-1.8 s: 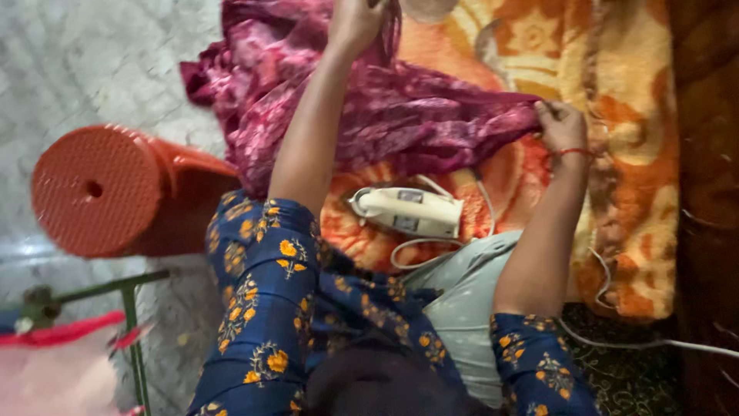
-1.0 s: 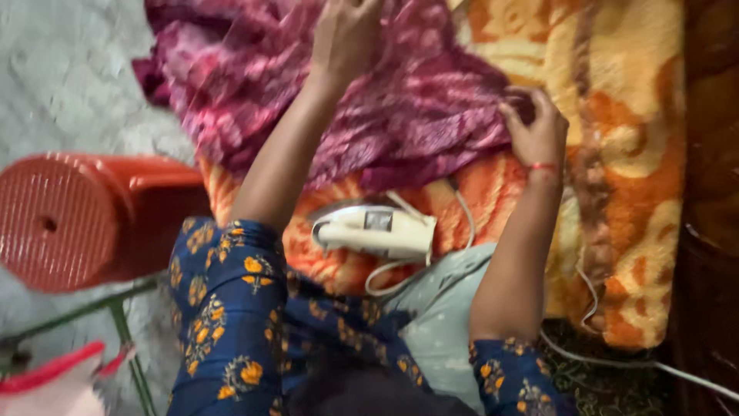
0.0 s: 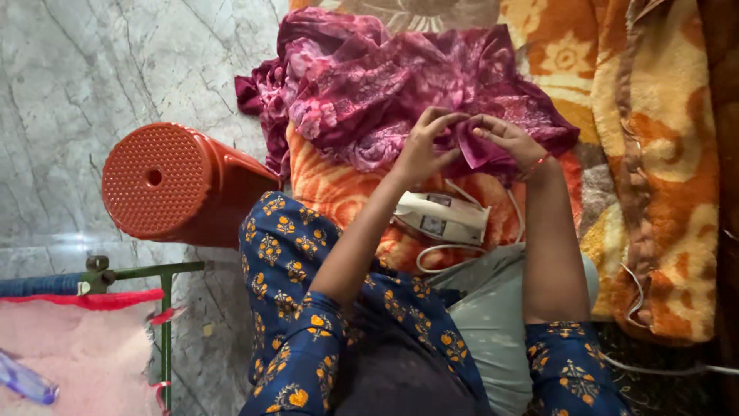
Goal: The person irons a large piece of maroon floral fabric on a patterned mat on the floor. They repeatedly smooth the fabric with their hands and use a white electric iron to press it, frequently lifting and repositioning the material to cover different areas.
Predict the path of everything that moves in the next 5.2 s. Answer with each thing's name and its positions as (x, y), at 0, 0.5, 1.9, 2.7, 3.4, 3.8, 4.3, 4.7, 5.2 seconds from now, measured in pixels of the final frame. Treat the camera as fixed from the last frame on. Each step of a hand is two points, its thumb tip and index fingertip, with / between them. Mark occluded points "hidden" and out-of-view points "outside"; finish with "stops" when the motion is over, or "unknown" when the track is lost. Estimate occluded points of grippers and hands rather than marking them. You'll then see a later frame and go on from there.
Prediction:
maroon floral fabric: (393, 95) (396, 108) (386, 114) (391, 112) (448, 119) (444, 115) (457, 111) (454, 108) (457, 114)
left hand: (456, 151)/(462, 118) (479, 142)/(480, 129) (472, 130)/(463, 101) (466, 113)/(472, 96) (401, 126)/(406, 119) (363, 108)/(357, 107) (404, 147)/(412, 121) (378, 87)/(375, 87) (409, 160)/(418, 145)
right hand: (479, 132)/(465, 124) (507, 119)/(497, 112) (478, 139)/(488, 109) (536, 106)/(549, 107) (711, 112)/outside (711, 119)/(736, 115) outside outside outside

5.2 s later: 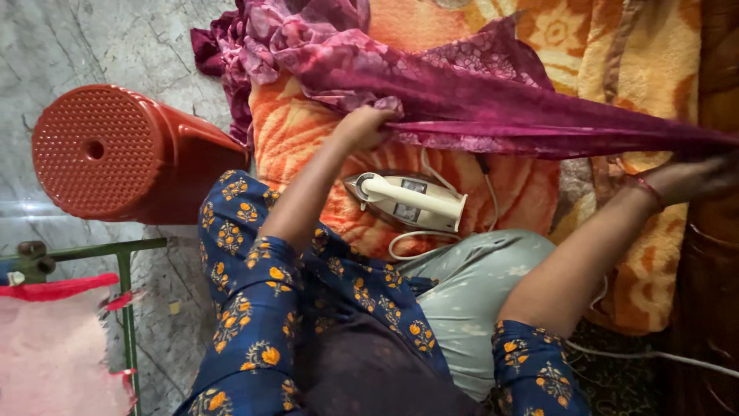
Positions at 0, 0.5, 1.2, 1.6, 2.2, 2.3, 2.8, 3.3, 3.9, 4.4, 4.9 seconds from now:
maroon floral fabric: (439, 90) (443, 87) (451, 88) (445, 90) (424, 82) (422, 78) outside outside outside (377, 63) (381, 96)
left hand: (387, 139)/(397, 124) (403, 101)/(404, 94) (414, 97)/(414, 87) (385, 108)/(391, 104) (311, 115)/(306, 103) (299, 91)/(295, 79) outside outside (270, 71)/(267, 58) (263, 157)/(261, 153) (304, 165)/(306, 148)
right hand: (733, 160)/outside (731, 131)/outside outside (736, 125)/outside (729, 68)/outside (703, 37)/(724, 30) outside outside (569, 62)/(579, 60) (565, 127)/(570, 125) (563, 149)/(565, 152)

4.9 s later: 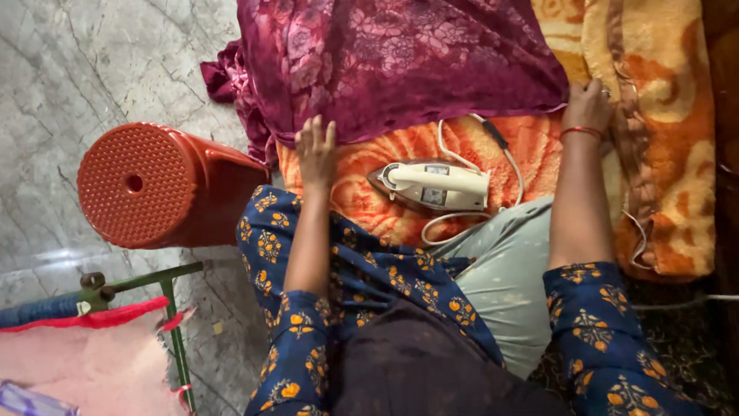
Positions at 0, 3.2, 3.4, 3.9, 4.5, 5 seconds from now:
maroon floral fabric: (393, 64) (401, 50) (396, 27) (378, 49) (384, 85) (392, 91)
white electric iron: (432, 186) (432, 186) (432, 186) (432, 186) (432, 186) (438, 169)
left hand: (329, 142)/(329, 125) outside outside (372, 140)/(372, 104) (326, 146)/(335, 138) (316, 148)/(323, 140)

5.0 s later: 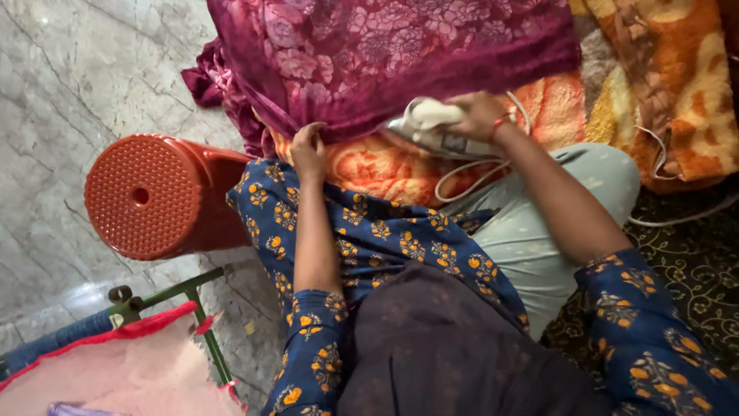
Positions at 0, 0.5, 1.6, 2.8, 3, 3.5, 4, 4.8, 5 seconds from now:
maroon floral fabric: (381, 60) (357, 52) (393, 45) (394, 38) (388, 42) (408, 52) (360, 74) (384, 76) (394, 73)
white electric iron: (443, 128) (614, 30) (655, 10) (682, 4) (681, 8) (686, 7) (548, 40) (487, 79) (466, 109)
left hand: (319, 134)/(324, 124) (373, 129)/(374, 108) (490, 85)/(488, 64) (553, 48)/(553, 17) (557, 37)/(560, 18) (501, 77)/(506, 64) (339, 132)/(318, 143) (311, 134)/(306, 131) (317, 136)/(304, 136)
right hand: (439, 130)/(444, 104) (679, 10)/(649, 12) (673, 9)/(676, 17) (686, 10)/(706, 18) (685, 10)/(702, 20) (686, 1)/(702, 12) (575, 26)/(580, 27) (487, 74)/(497, 47) (464, 111)/(468, 88)

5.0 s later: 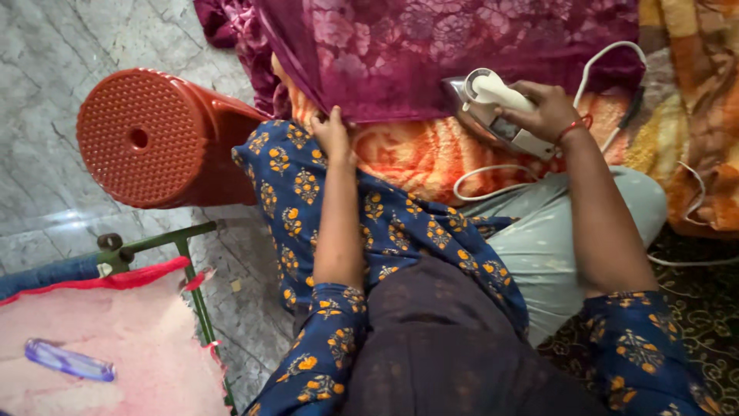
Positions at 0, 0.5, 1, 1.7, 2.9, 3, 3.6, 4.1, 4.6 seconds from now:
maroon floral fabric: (433, 55) (431, 25) stops
white electric iron: (502, 112) (475, 98) (461, 124) (432, 96) (395, 67) (393, 63) (490, 69) (479, 95) (420, 79)
left hand: (336, 107)/(322, 104) (375, 106)/(364, 69) (423, 120)/(447, 78) (354, 58)/(342, 34) (340, 54)/(340, 38) (342, 60)/(341, 42) (371, 70)/(365, 45) (387, 90)/(378, 58) (343, 81)/(332, 53)
right hand: (500, 113)/(508, 89) (474, 87)/(475, 85) (457, 130)/(461, 102) (426, 98)/(436, 73) (398, 43)/(392, 59) (391, 36)/(389, 50) (503, 37)/(496, 50) (477, 85)/(492, 80) (417, 72)/(424, 55)

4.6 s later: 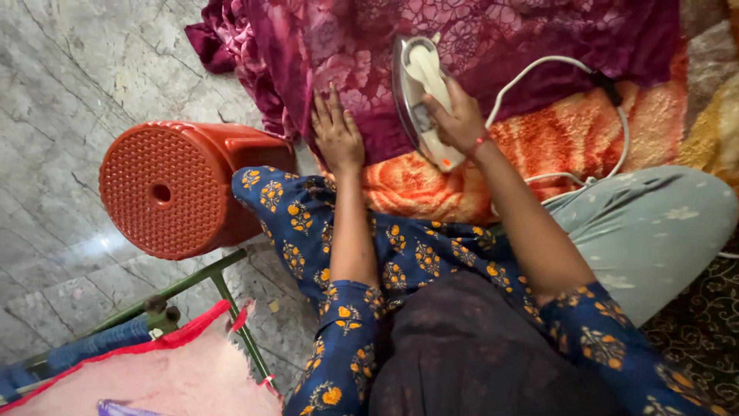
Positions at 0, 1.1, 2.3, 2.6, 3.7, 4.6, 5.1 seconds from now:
white electric iron: (427, 99) (540, 65) (582, 54) (582, 54) (582, 54) (589, 61) (646, 45)
white iron power cord: (583, 67) (583, 67) outside (692, 62) (681, 92) outside outside
left hand: (346, 110)/(331, 85) (343, 117)/(347, 83) (443, 104)/(450, 78) (448, 109)/(455, 84) (487, 106)/(495, 84) (483, 103)/(468, 68) (484, 116)/(484, 83)
right hand: (423, 96)/(428, 75) (544, 43)/(556, 44) (684, 50)/(686, 54) (636, 77)/(645, 77) (640, 70)/(654, 70) (603, 30)/(602, 20) (657, 13)/(680, 5)

